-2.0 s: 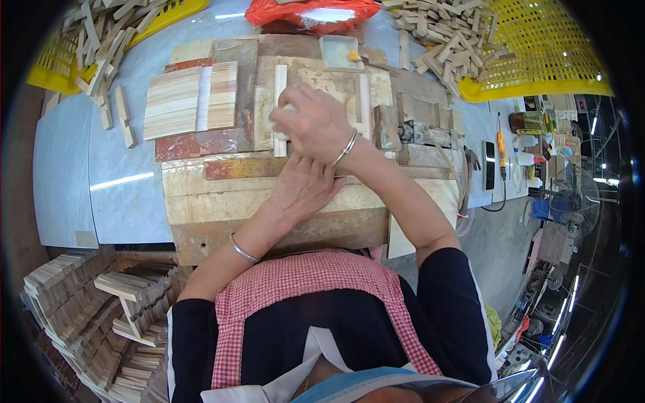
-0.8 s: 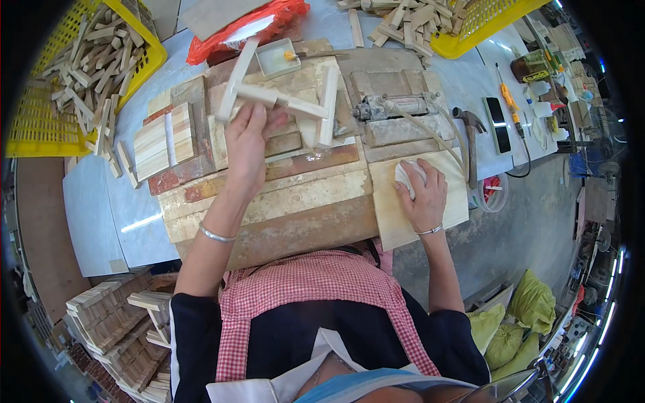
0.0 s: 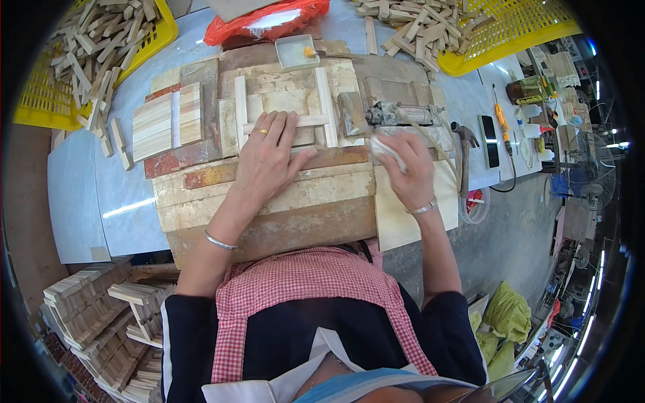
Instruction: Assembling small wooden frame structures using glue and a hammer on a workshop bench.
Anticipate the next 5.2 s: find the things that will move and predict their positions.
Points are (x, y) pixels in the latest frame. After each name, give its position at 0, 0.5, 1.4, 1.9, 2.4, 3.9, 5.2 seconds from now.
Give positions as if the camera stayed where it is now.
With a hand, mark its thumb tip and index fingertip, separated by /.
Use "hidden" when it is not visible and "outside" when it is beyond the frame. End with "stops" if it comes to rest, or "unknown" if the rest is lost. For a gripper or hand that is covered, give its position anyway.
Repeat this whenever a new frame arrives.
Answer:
white cloth: (387, 151) (313, 97) (416, 184) stops
claw hammer: (465, 143) (465, 143) hidden hidden (441, 112) (393, 107) (379, 86)
left hand: (309, 149)/(294, 118) (324, 174)/(301, 125) (332, 161)/(306, 116) (327, 162)/(306, 121) (319, 162)/(298, 118) (315, 170)/(298, 124) (319, 172)/(300, 128)
right hand: (381, 156)/(382, 139) (321, 105)/(315, 94) (425, 167)/(428, 156) (465, 139)/(468, 133) (440, 149)/(444, 130) (378, 138)/(384, 117) (378, 120)/(378, 107)

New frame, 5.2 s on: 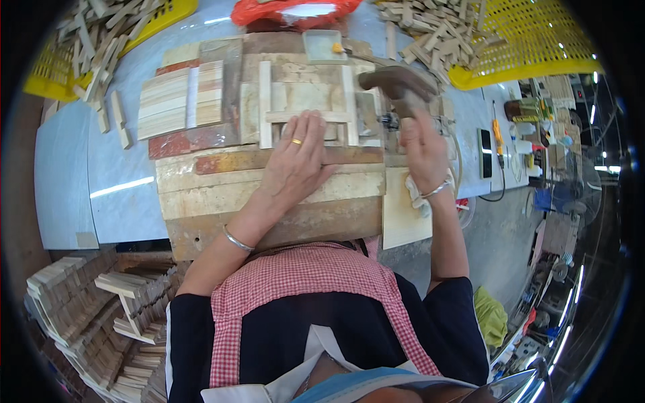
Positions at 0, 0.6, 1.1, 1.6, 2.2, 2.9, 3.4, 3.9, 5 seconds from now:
H-shaped wooden frame: (307, 116) (307, 116) (310, 112) (307, 97) (114, 307) (128, 306) (127, 313) stops
claw hammer: (402, 93) (465, 158) (457, 153) (465, 158) hidden hidden hidden hidden (463, 154)
notched wooden side strip: hidden hidden hidden hidden hidden hidden hidden (157, 119) (284, 85)
left hand: (334, 167)/(322, 122) (295, 157)/(277, 117) (311, 134)/(315, 106) (328, 112)/(314, 94) (118, 295)/(110, 294) (134, 296)/(128, 298) (127, 300)/(114, 298) (128, 280)/(113, 272) (174, 234)/(167, 220)
right hand: (401, 125)/(401, 113) (464, 169)/(469, 168) (460, 170)/(463, 164) (474, 160)/(475, 150) (430, 137)/(427, 126) (342, 83)/(332, 75) (210, 111)/(202, 99) (188, 125)/(187, 120) (260, 65)/(267, 44)

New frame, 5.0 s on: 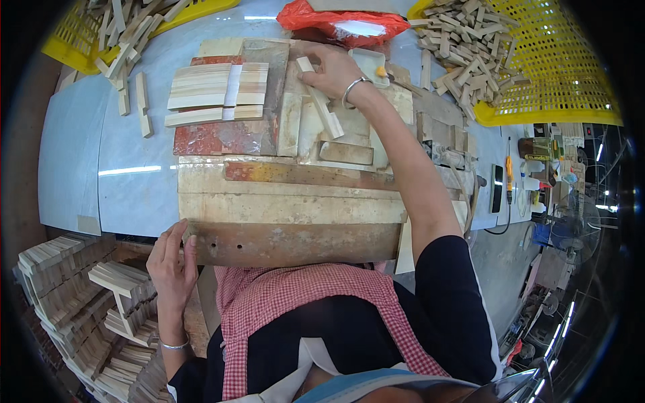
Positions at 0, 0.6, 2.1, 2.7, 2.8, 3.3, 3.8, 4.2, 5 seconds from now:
notched wooden side strip: (321, 99) (299, 121) (309, 108) (309, 113) stops
notched wooden crossbar: hidden hidden (350, 134) (330, 134) hidden hidden hidden hidden (348, 139)
notched wooden side strip: (222, 68) (222, 68) (222, 68) (222, 68) (222, 68) (222, 68) (234, 47) (406, 71) (393, 138)
left hand: (188, 238)/(183, 222) (272, 171)/(276, 150) (294, 142)/(309, 119) (302, 147)/(305, 125) (333, 158)/(328, 141) (380, 180)/(372, 132) (385, 180)/(380, 135) (383, 182)/(380, 149) (362, 188)/(369, 140)
right hand: (298, 74)/(307, 53) (287, 92)/(300, 71) (373, 145)/(369, 137) (362, 138)/(361, 133) (372, 139)/(371, 134) (299, 51)/(291, 42) (257, 41)/(253, 33) (403, 95)/(386, 55) (386, 93)/(393, 83)

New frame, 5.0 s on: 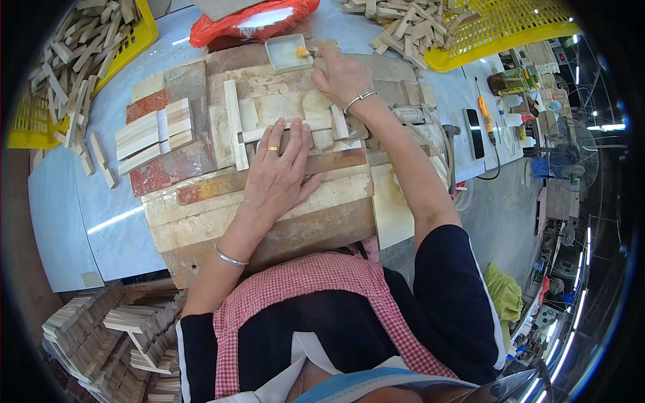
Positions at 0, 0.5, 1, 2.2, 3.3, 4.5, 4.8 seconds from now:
white cloth: hidden hidden hidden (229, 138) (398, 172) (324, 111) (259, 124)
notched wooden side strip: (236, 125) (236, 125) (236, 125) (236, 125) (218, 103) (233, 121) (233, 121)
notched wooden crossbar: (285, 130) (284, 129) (283, 128) hidden (269, 113) (282, 129) (282, 129)
notched wooden side strip: (337, 113) (334, 119) (328, 117) (320, 100) (310, 100) (319, 98) (319, 98)
left hand: (316, 173)/(306, 124) (330, 181)/(334, 137) (327, 179)/(334, 138) (313, 177)/(299, 147) (269, 125)/(284, 128) (317, 173)/(291, 126) (312, 186)/(292, 149)
right hand: (316, 71)/(322, 58) (317, 78)/(322, 70) (325, 81)/(325, 71) (243, 137)/(232, 130) (391, 173)/(400, 156) (321, 115)/(317, 102) (263, 122)/(256, 110)

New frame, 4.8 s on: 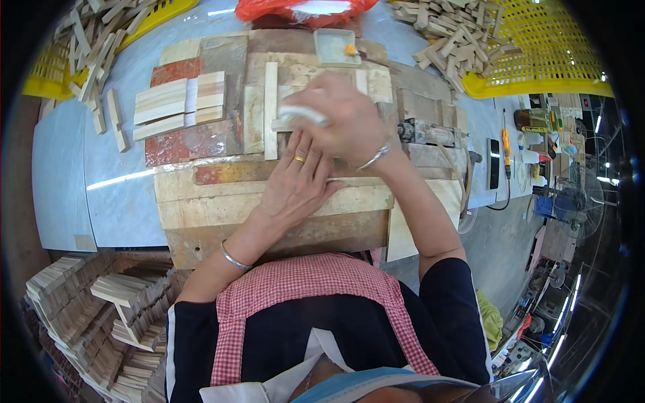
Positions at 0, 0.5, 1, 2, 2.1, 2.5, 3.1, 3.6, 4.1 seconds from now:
white cloth: (299, 116) (429, 157) (429, 186) stops
claw hammer: (473, 164) (473, 164) (470, 166) (402, 127) (379, 131) (295, 125) (492, 158) (470, 161) hidden
notched wooden side strip: (271, 109) (271, 109) (271, 109) (271, 109) (271, 109) (271, 109) (271, 109) (165, 154) (121, 332)
notched wooden crossbar: (326, 128) (326, 128) (326, 128) (326, 128) (326, 128) (326, 128) (326, 125) (233, 181) (117, 310)
notched wooden side strip: (362, 86) (362, 86) (362, 86) (362, 86) (362, 86) (362, 86) (362, 86) (282, 107) (106, 293)
left hand: (335, 189)/(324, 147) (338, 181)/(333, 133) (340, 174)/(334, 124) (340, 176)/(333, 125) (340, 174)/(331, 125) (337, 182)/(328, 140) (338, 158)/(334, 118) (253, 166)/(239, 140) (124, 303)/(114, 300)
right hand: (303, 115)/(299, 100) (412, 156)/(421, 140) (464, 184)/(470, 177) (398, 166)/(410, 142) (389, 165)/(398, 143) (330, 152)/(328, 122) (483, 179)/(489, 168) (466, 168)/(471, 160) (455, 116)/(453, 103)

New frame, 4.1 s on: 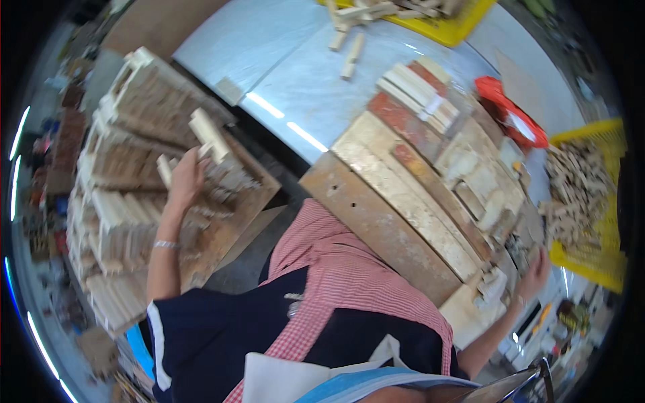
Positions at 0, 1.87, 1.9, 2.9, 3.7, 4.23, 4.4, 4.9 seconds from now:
notched wooden side strip: hidden (459, 154) (455, 156) (471, 151) (476, 154) (469, 157) stops
notched wooden crossbar: hidden hidden hidden (541, 225) (464, 189) (469, 190) stops
left hand: (204, 160)/(199, 150) (437, 185)/(451, 171) (436, 183)/(449, 169) (434, 174)/(449, 157) (445, 173)/(459, 160) (465, 231)/(482, 198) (459, 241)/(479, 201) (458, 244)/(477, 206)
right hand: (534, 256)/(539, 247) (458, 136)/(468, 128) (456, 138)/(466, 130) (551, 228)/(550, 229) (478, 209)/(477, 193) (477, 208)/(477, 197) (481, 204)/(480, 197) (437, 94)/(436, 85)

